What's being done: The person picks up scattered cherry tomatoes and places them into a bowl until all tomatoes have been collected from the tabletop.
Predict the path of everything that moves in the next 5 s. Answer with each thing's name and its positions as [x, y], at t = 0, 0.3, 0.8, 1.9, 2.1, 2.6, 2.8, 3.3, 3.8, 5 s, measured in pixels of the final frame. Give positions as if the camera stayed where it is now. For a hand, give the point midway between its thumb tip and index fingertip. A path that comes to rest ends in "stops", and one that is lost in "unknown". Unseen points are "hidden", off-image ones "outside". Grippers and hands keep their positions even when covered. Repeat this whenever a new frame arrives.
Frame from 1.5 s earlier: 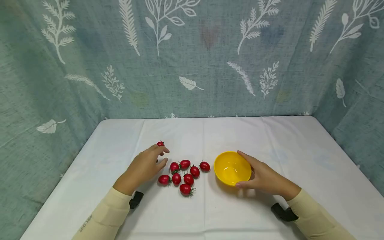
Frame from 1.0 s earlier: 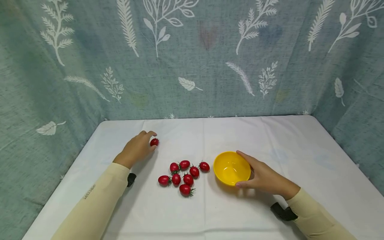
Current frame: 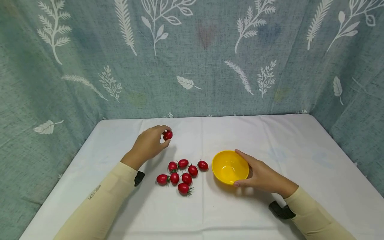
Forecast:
red cherry tomato: [168, 135] [186, 136] [213, 148] [226, 181] stops
red cherry tomato: [183, 164] [183, 164] [183, 164] [183, 164] [183, 164] [183, 164] [183, 164] [183, 164] [184, 165] [190, 157]
left hand: [163, 136] [182, 138] [208, 150] [217, 174] [217, 174] [198, 165] [188, 159] [177, 161] [177, 166] [184, 158]

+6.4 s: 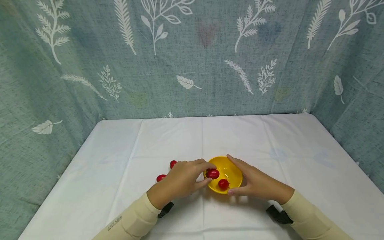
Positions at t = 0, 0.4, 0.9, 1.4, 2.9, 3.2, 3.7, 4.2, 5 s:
red cherry tomato: [213, 173] [216, 173] [221, 174] stops
left hand: [206, 175] [210, 175] [212, 175] [213, 176] [197, 166] [197, 167] [195, 167] [195, 164] [194, 159]

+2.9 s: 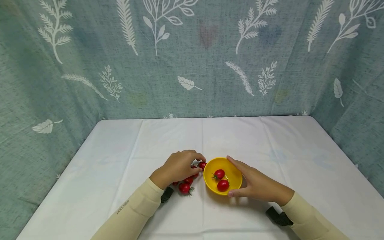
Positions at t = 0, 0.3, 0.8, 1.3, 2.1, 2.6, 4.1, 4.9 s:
red cherry tomato: [202, 165] [203, 166] [201, 166] [201, 163] [201, 158] [209, 164] [218, 179] [216, 179]
left hand: [197, 167] [197, 168] [195, 168] [195, 164] [194, 160] [203, 166] [211, 179] [204, 162]

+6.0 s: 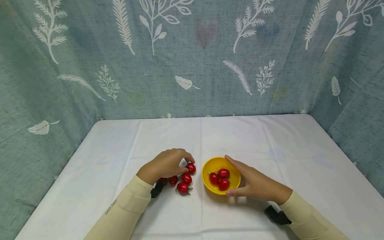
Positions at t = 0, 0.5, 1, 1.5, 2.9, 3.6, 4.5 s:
red cherry tomato: [191, 169] [192, 167] [194, 165] [196, 159] [213, 169] [219, 174] [220, 176]
left hand: [184, 168] [185, 167] [187, 167] [189, 162] [205, 171] [211, 176] [199, 163]

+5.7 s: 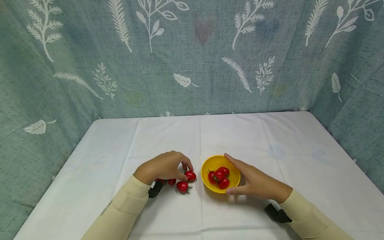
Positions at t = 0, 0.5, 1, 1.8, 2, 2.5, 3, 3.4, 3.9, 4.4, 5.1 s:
red cherry tomato: [190, 176] [191, 173] [195, 164] [208, 161] [211, 164] [217, 168] [218, 169] [215, 166] stops
left hand: [183, 177] [183, 174] [187, 165] [200, 163] [203, 165] [209, 169] [209, 170] [207, 168] [187, 162] [163, 160] [165, 166]

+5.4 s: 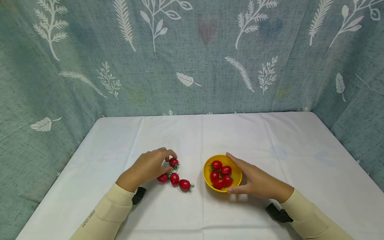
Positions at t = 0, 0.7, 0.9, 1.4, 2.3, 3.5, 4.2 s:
red cherry tomato: [174, 163] [173, 163] [174, 163] [179, 159] [207, 163] [222, 171] [222, 172]
left hand: [166, 165] [167, 166] [167, 165] [172, 161] [201, 165] [215, 173] [194, 163]

